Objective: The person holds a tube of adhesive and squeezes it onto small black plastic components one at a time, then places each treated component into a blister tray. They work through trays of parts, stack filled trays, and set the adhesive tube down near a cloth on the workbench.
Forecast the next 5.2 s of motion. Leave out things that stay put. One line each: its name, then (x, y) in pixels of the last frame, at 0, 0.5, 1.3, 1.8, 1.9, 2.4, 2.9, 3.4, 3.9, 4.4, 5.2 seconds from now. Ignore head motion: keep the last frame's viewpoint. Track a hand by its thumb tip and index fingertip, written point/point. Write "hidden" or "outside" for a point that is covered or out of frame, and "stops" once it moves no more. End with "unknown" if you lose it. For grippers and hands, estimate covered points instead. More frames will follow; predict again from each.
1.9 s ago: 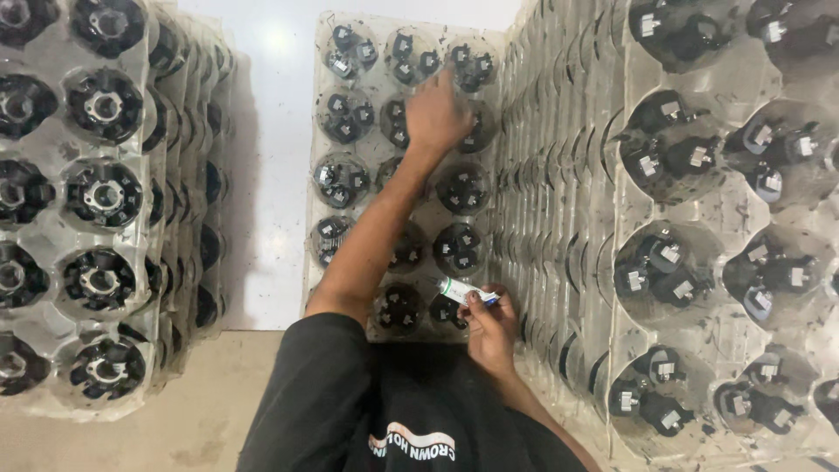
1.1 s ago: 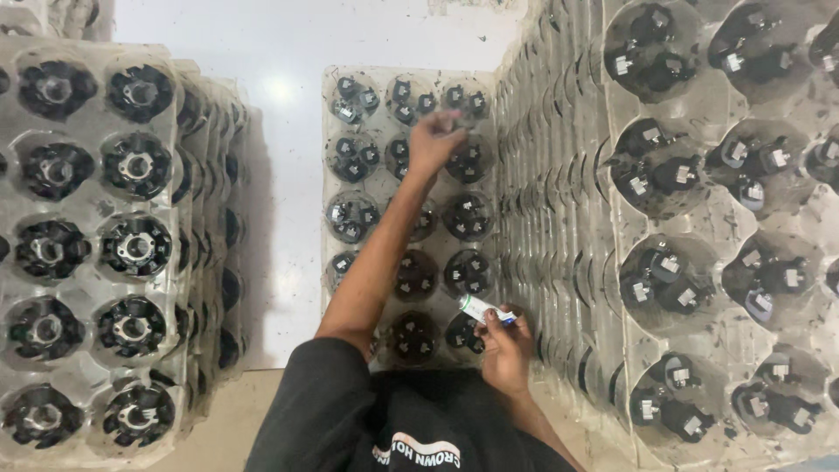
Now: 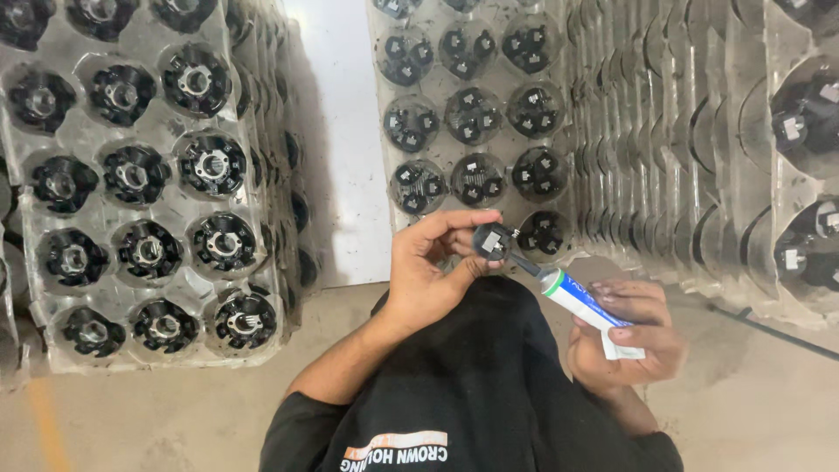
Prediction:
white and blue adhesive tube: (581, 302) (570, 314) (576, 306) (595, 298) (591, 296) (589, 289) (583, 284) (598, 263) (572, 244) (559, 240) (541, 226)
small black plastic component: (492, 241) (492, 250) (499, 239) (517, 248) (518, 247) (517, 247) (510, 237) (462, 79) outside hidden hidden
left hand: (488, 259)/(492, 217) (491, 269)/(494, 225) (503, 263)/(502, 213) (510, 264)/(521, 227) (511, 265)/(522, 226) (508, 262)/(524, 228) (491, 243)/(525, 227) (470, 95)/(456, 69) outside outside (436, 131)/(430, 122)
right hand: (581, 298)/(624, 323) (563, 321)/(601, 338) (579, 338)/(603, 332) (596, 296)/(637, 326) (591, 294)/(629, 325) (588, 285)/(623, 317) (588, 283)/(617, 308) (598, 273)/(634, 283) (575, 253)/(597, 255) (564, 251)/(581, 246) (545, 238)/(562, 229)

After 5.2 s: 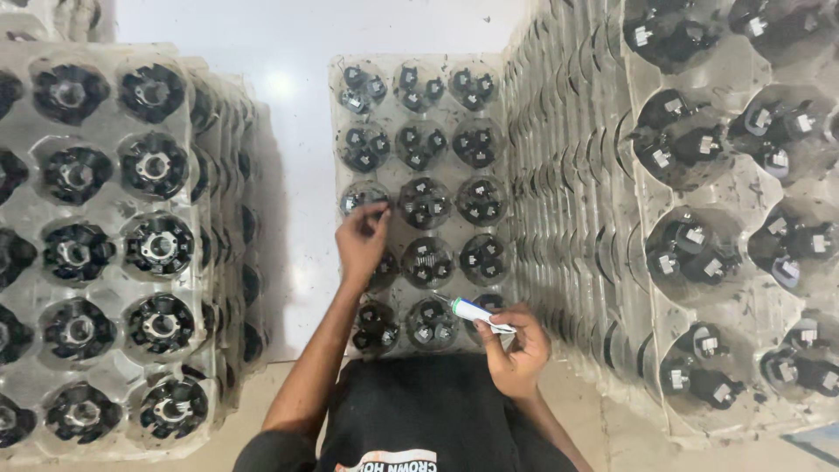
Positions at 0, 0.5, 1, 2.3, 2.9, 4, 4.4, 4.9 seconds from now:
white and blue adhesive tube: (476, 313) (431, 344) (437, 385) outside outside outside stops
left hand: (387, 214)/(382, 205) (357, 283)/(329, 264) (363, 290)/(339, 269) (527, 309)/(522, 303) (535, 311)/(520, 303) (551, 313)/(511, 300) (555, 317)/(509, 302) (553, 317)/(497, 304)
right hand: (481, 325)/(494, 318) (436, 353)/(451, 353) (441, 395)/(456, 398) outside outside outside outside outside

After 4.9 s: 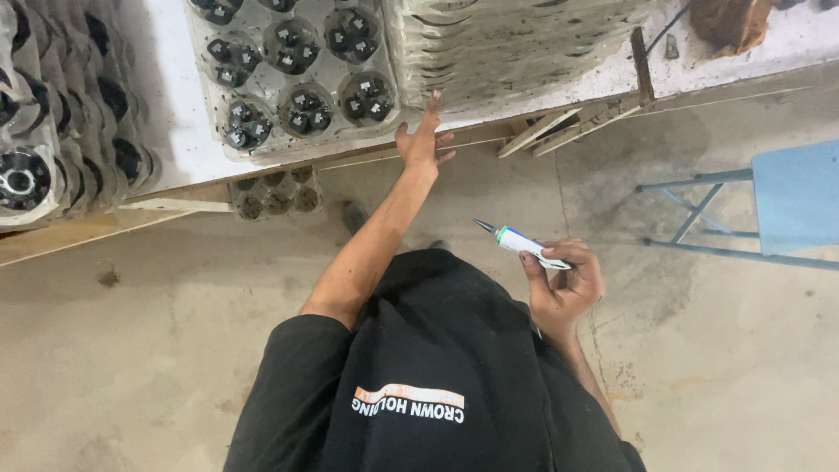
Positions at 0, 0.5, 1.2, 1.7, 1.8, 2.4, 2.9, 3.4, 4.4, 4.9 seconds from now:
white and blue adhesive tube: (523, 244) (524, 241) (522, 235) (519, 229) stops
left hand: (437, 98)/(403, 124) (434, 96)/(400, 119) (425, 79)/(390, 103) (428, 74)/(386, 87) (428, 72)/(387, 85) (431, 66)/(384, 76) (428, 53)/(379, 61) (420, 42)/(371, 53) (417, 16)/(362, 24) (416, 6)/(358, 10)
right hand: (526, 253)/(549, 252) (527, 250)/(551, 249) (524, 243)/(548, 241) (523, 238)/(547, 234) (524, 236)/(547, 233) stops

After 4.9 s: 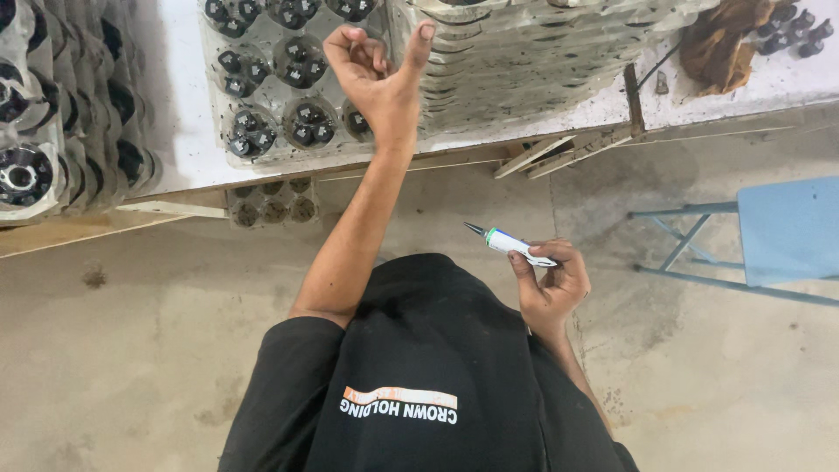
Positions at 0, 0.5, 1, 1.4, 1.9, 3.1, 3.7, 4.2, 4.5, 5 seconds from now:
white and blue adhesive tube: (513, 245) (515, 244) (511, 241) (518, 241) (517, 242) (507, 236) (498, 245) (482, 237) (456, 220) (435, 210)
left hand: (423, 34)/(367, 34) (352, 62)/(341, 60) (358, 144)/(354, 145) (359, 145)/(346, 142) (357, 144)/(348, 139) (352, 142)/(348, 147) (346, 143)/(347, 146) (374, 160)/(383, 162) (418, 205)/(425, 196) (416, 214)/(428, 200)
right hand: (515, 254)/(536, 249) (517, 252)/(540, 248) (514, 248)/(536, 243) (519, 249)/(541, 244) (520, 248)/(544, 245) (509, 245)/(529, 240) (499, 250)/(517, 249) (485, 246)/(503, 244) (458, 231)/(478, 229) (436, 222)/(454, 219)

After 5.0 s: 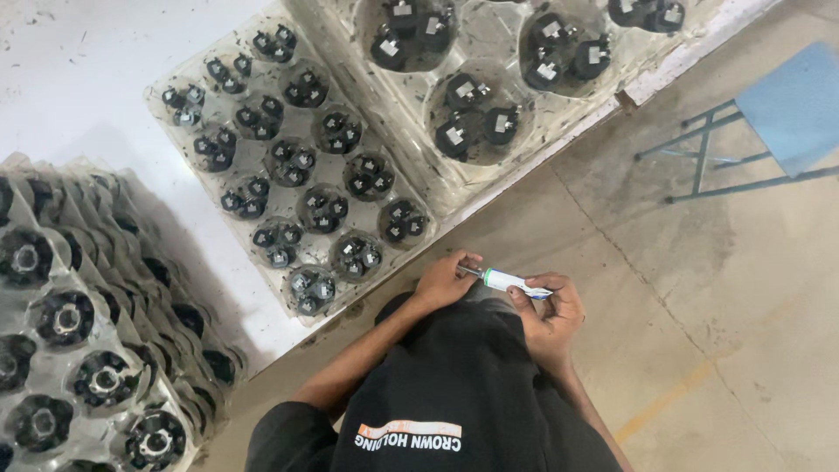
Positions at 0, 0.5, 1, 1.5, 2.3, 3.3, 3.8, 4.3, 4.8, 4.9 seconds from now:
white and blue adhesive tube: (510, 282) (613, 267) (744, 209) (642, 83) (655, 35) hidden hidden hidden hidden hidden
left hand: (474, 277)/(478, 259) (580, 274)/(586, 247) (743, 217)/(735, 203) (649, 86)/(639, 80) (659, 36)/(652, 27) outside outside outside outside outside
right hand: (515, 292)/(532, 282) (631, 271)/(645, 263) (758, 219)/(759, 214) (779, 135)/(780, 130) outside outside outside outside outside outside

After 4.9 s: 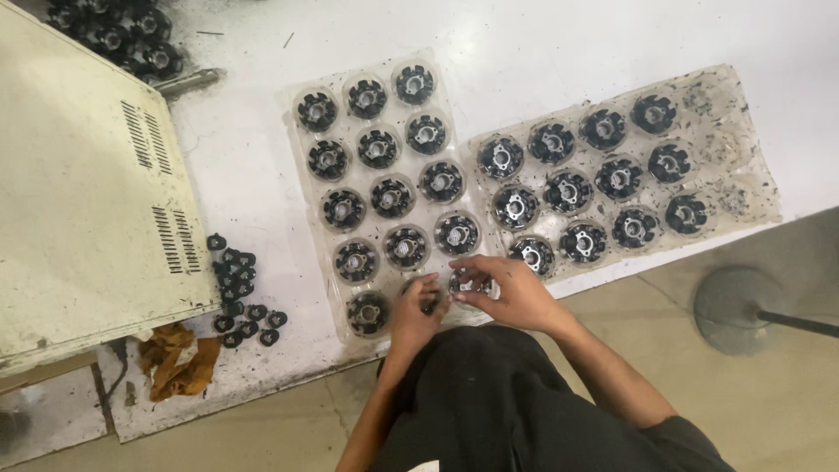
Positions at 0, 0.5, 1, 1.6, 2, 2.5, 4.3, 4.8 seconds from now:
clear blister tray with twelve round black parts: (619, 177) (619, 177) (606, 178) (599, 179) (600, 182) (616, 177) (546, 126) (391, 179)
left hand: (449, 299)/(435, 274) (480, 264)/(469, 237) (510, 241)/(497, 224) (511, 231)/(497, 217) (500, 227)/(486, 212) (494, 217)/(460, 202) (451, 243)/(430, 231) (385, 321)/(363, 323)
right hand: (463, 296)/(457, 263) (586, 218)/(594, 193) (705, 170)/(746, 150) (670, 171)/(696, 161) (679, 170)/(700, 160) (694, 157)/(714, 147) outside unknown

